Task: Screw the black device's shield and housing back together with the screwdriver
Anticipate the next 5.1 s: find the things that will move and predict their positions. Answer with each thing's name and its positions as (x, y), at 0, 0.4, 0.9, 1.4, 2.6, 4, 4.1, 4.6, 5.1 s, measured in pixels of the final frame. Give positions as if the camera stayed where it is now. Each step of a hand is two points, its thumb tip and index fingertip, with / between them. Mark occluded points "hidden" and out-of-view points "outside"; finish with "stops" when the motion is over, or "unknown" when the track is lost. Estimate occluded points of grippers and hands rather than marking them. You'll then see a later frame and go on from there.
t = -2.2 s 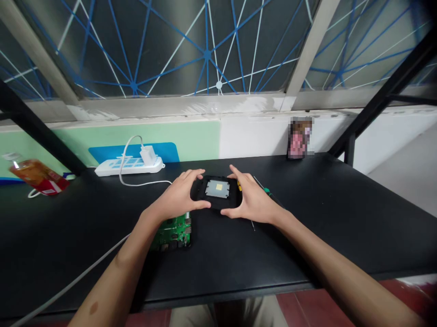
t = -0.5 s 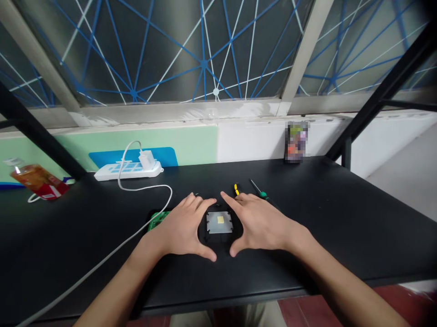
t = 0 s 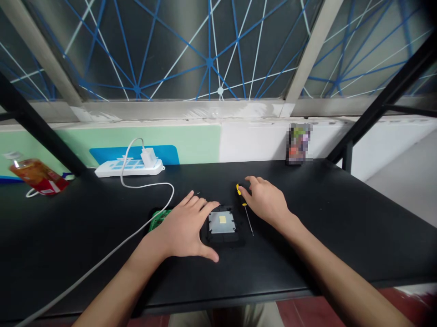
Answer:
yellow and black screwdriver: (243, 200) (242, 198) (251, 184) (239, 186) hidden hidden hidden hidden hidden
right hand: (242, 186)/(246, 181) (236, 192)/(238, 185) (250, 176)/(254, 157) (244, 183)/(251, 161) (242, 182)/(248, 172) (238, 186)/(235, 168) (236, 187)/(236, 168) (235, 184)/(242, 165) (239, 184)/(244, 165)

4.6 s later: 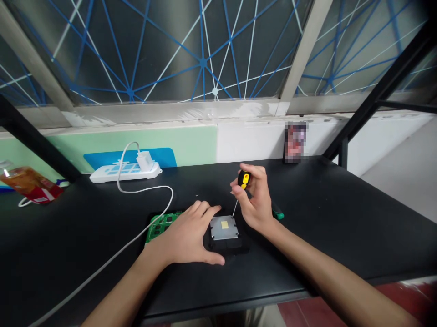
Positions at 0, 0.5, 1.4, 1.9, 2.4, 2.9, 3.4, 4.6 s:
right hand: (233, 186)/(239, 166) (237, 186)/(241, 166) (243, 185)/(241, 167) (233, 187)/(239, 173) (247, 187)/(241, 173) (239, 185)/(239, 170) (239, 187)/(241, 170) (248, 185)/(243, 170)

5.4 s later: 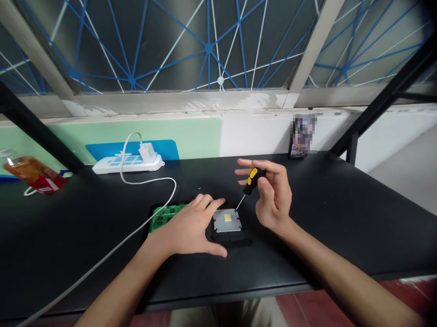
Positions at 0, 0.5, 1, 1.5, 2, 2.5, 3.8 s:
right hand: (258, 179)/(253, 163) (253, 178)/(252, 161) (245, 180)/(249, 165) (241, 180)/(247, 166) (251, 179)/(251, 165) (260, 176)/(250, 163) (246, 175)/(252, 153)

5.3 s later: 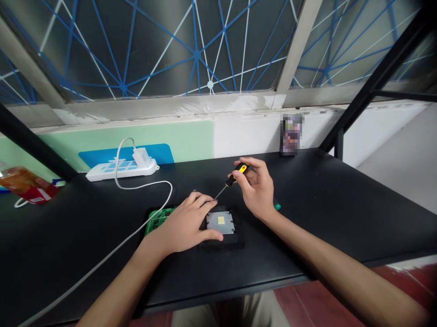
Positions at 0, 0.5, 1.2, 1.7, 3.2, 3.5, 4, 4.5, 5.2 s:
yellow and black screwdriver: (233, 178) (239, 175) (241, 190) (241, 192) (242, 199) (244, 198) (243, 200) (242, 199) (239, 201)
left hand: (225, 237)/(221, 203) (223, 232)/(218, 203) (226, 260)/(221, 206) (224, 263)/(217, 205) (223, 254)/(217, 203) stops
right hand: (234, 174)/(240, 162) (240, 168)/(247, 156) (237, 181)/(237, 165) (236, 182)/(237, 167) (245, 192)/(240, 181) (237, 188)/(239, 179) (253, 188)/(241, 182) (233, 190)/(235, 182) (228, 197)/(235, 186)

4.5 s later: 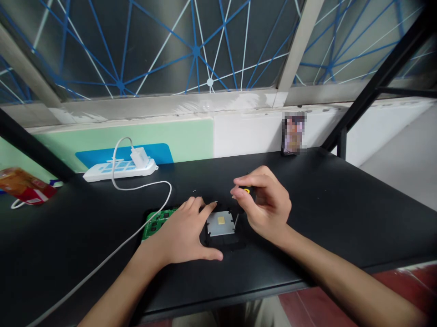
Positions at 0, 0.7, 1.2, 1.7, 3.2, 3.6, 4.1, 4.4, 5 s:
right hand: (233, 191)/(235, 184) (229, 199)/(236, 188) (250, 192)/(238, 185) (233, 193)/(236, 183) (226, 204)/(235, 191) (245, 205)/(240, 192) (241, 197)/(240, 182) (233, 204)/(236, 187) (248, 195)/(239, 181)

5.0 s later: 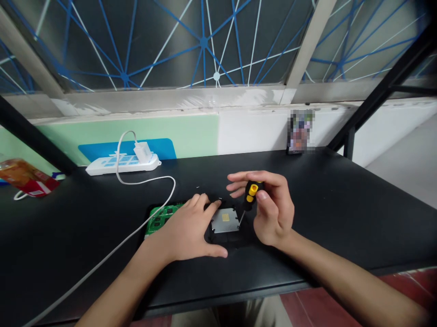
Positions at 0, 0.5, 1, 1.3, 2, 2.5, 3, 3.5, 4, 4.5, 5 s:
right hand: (258, 192)/(249, 178) (234, 196)/(244, 182) (243, 200)/(246, 183) (233, 198)/(244, 183) (235, 194)/(243, 177) (243, 190)/(245, 173) (252, 190)/(248, 174) (252, 188)/(247, 171) (252, 186)/(247, 170) (235, 192)/(246, 175) (244, 195)/(249, 179)

